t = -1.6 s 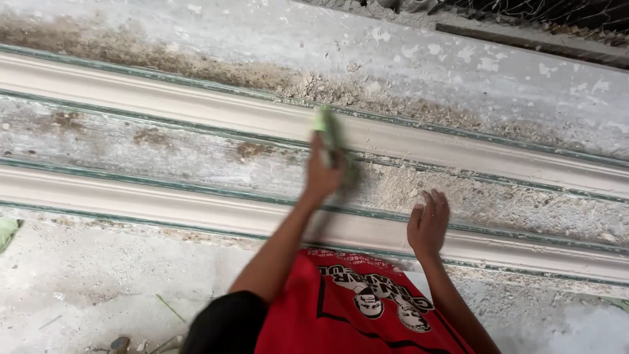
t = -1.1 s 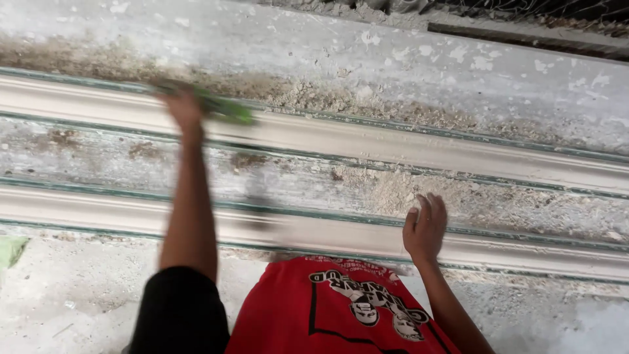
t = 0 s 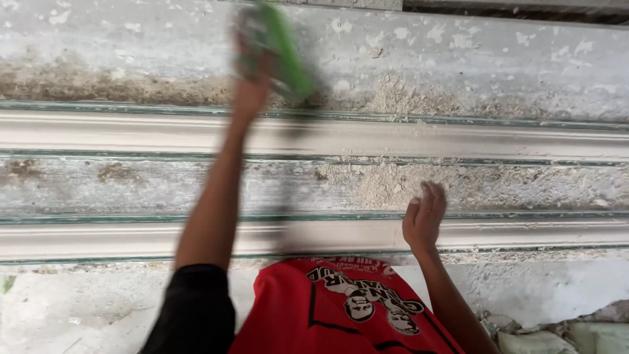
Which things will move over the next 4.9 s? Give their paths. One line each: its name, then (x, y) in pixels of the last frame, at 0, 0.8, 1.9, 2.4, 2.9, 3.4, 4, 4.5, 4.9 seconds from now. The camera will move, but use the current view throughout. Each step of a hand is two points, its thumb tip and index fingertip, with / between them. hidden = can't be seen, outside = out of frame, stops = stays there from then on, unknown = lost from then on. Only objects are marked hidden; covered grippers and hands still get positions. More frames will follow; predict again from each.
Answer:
green hand brush: (277, 51) outside (359, 108) (257, 92) (463, 125) (417, 126) (324, 105) (413, 87) (553, 129)
left hand: (262, 56)/(241, 28) outside (369, 115)/(356, 110) (300, 93)/(296, 80) (458, 134)/(473, 118) (419, 128)/(400, 125) (332, 109)/(325, 107) (406, 92)/(423, 67) (563, 131)/(559, 107)
right hand: (413, 201)/(420, 185) (413, 197)/(419, 182) (401, 198)/(409, 185) (406, 203)/(411, 191) (405, 204)/(408, 192) (402, 213)/(407, 199) (541, 192)/(546, 178) (510, 144)/(519, 119) (508, 137)/(516, 116)

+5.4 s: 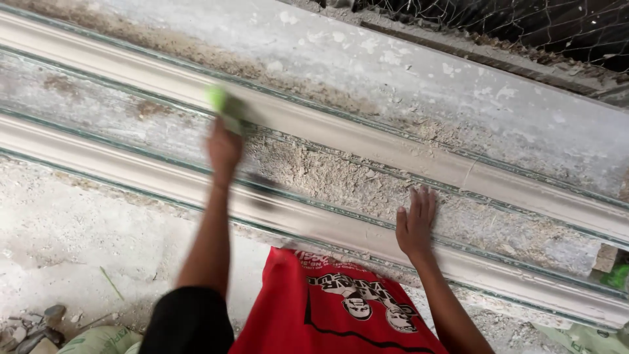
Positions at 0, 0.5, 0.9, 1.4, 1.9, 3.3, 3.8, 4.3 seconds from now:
green hand brush: (224, 108) (157, 97) (325, 180) (359, 184) (217, 153) (125, 110) (262, 159) (277, 194)
left hand: (231, 120)/(223, 102) (157, 100)/(127, 78) (307, 170)/(302, 148) (358, 197)/(350, 165) (218, 164)/(217, 148) (116, 105)/(81, 84) (251, 165)/(270, 150) (258, 192)/(282, 193)
right hand: (402, 207)/(413, 188) (410, 201)/(422, 182) (396, 190)/(406, 171) (391, 193)/(403, 177) (394, 227)/(401, 211) (364, 234)/(365, 225) (274, 239)/(283, 223) (256, 228)/(267, 222)

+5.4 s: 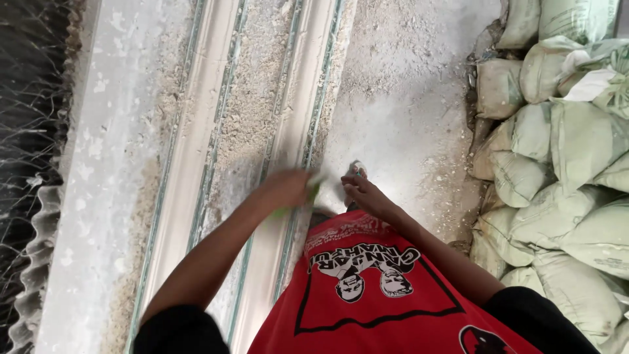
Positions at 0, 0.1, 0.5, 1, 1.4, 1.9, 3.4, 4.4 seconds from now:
green hand brush: (307, 191) (321, 152) (308, 186) (295, 185) (302, 250) (388, 117) (368, 208) (418, 53)
left hand: (318, 188)/(315, 184) (314, 166)/(322, 148) (315, 183)/(320, 174) (299, 194)/(283, 166) (320, 258)/(292, 246) (401, 135)/(376, 118) (385, 196)/(359, 217) (407, 62)/(381, 53)
right hand: (347, 188)/(342, 183) (345, 190)/(342, 183) (351, 188)/(347, 182) (350, 187)/(347, 182) (356, 164)/(350, 166) (419, 81)/(397, 103) outside/(454, 29) (431, 12)/(412, 20)

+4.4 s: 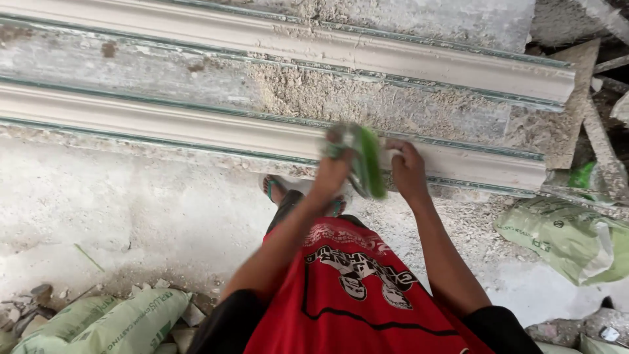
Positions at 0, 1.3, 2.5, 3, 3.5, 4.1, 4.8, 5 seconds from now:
green hand brush: (361, 159) (320, 100) (300, 73) (295, 61) (171, 29) outside (228, 13) (320, 16)
left hand: (351, 153)/(351, 130) (312, 83)/(308, 65) (292, 78)/(266, 46) (291, 68)/(264, 35) (173, 30)/(150, 19) outside outside outside
right hand: (397, 161)/(387, 149) (375, 99)/(386, 83) (366, 92)/(379, 78) (367, 91)/(379, 74) (365, 87)/(376, 69) (362, 88)/(373, 66) (358, 87)/(368, 66) (357, 85)/(368, 63)

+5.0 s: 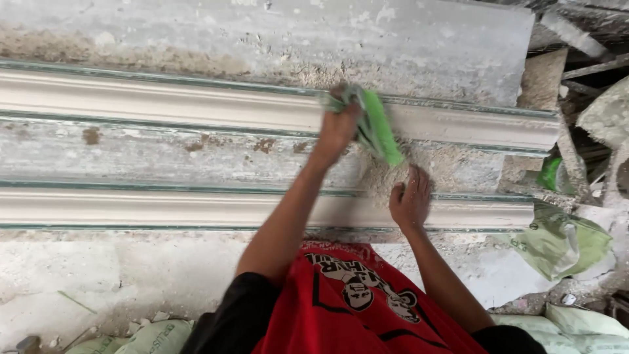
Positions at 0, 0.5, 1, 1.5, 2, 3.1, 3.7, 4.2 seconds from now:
green hand brush: (370, 123) (294, 59) (183, 3) (312, 25) (451, 48) (427, 130) (339, 132) (331, 174)
left hand: (349, 105)/(347, 88) (299, 64)/(270, 37) (202, 12)/outside outside (433, 70)/(450, 38) (396, 119)/(399, 105) (329, 129)/(323, 123) (338, 172)/(322, 168)
right hand: (402, 183)/(413, 164) (403, 183)/(413, 164) (405, 184)/(416, 166) (403, 184)/(413, 166) (397, 184)/(406, 166) (502, 194)/(513, 175) (510, 173)/(498, 178) (513, 184)/(512, 173)

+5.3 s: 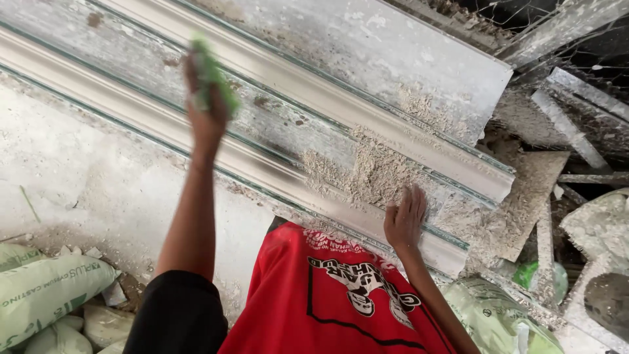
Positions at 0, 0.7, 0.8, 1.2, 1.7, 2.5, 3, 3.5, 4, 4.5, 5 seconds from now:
green hand brush: (210, 79) (243, 143) (313, 181) (210, 129) (259, 145) (166, 157) (275, 219) (380, 294) (428, 323) (413, 297) (266, 219)
left hand: (222, 88)/(204, 62) (242, 135)/(224, 118) (306, 177)/(295, 161) (223, 139)/(208, 116) (253, 162)/(237, 128) (184, 171)/(164, 148) (270, 234)/(252, 211) (370, 293)/(367, 266) (416, 314)/(413, 287) (413, 311)/(405, 288) (286, 226)/(270, 218)
right hand: (392, 200)/(406, 184) (397, 208)/(406, 193) (395, 208)/(404, 194) (452, 228)/(459, 225) (385, 244)/(384, 253) (350, 256)/(344, 252) (394, 261)/(375, 252) (428, 270)/(408, 264) (458, 284)/(438, 274) (447, 280)/(434, 272) (447, 283)/(435, 280)

